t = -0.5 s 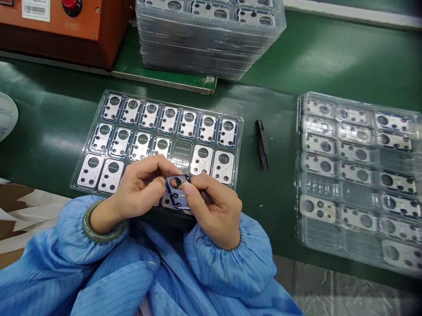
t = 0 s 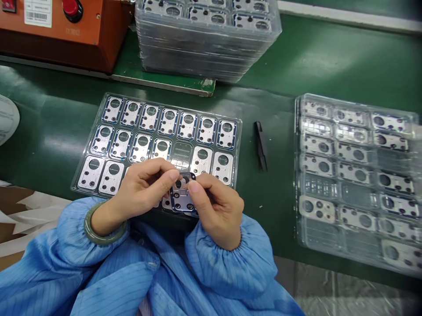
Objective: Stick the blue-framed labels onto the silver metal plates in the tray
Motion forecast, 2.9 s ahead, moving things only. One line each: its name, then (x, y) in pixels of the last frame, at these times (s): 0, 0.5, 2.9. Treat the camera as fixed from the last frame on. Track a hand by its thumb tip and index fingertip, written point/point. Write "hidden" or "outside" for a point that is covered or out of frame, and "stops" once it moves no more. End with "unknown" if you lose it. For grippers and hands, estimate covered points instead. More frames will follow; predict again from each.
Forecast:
silver metal plate with blue-framed label: (183, 192) (173, 168) (192, 155)
left hand: (178, 173)/(176, 182) (160, 151)/(162, 161) (27, 197)/(31, 193)
right hand: (190, 182)/(189, 196) (187, 187)/(183, 189) unknown

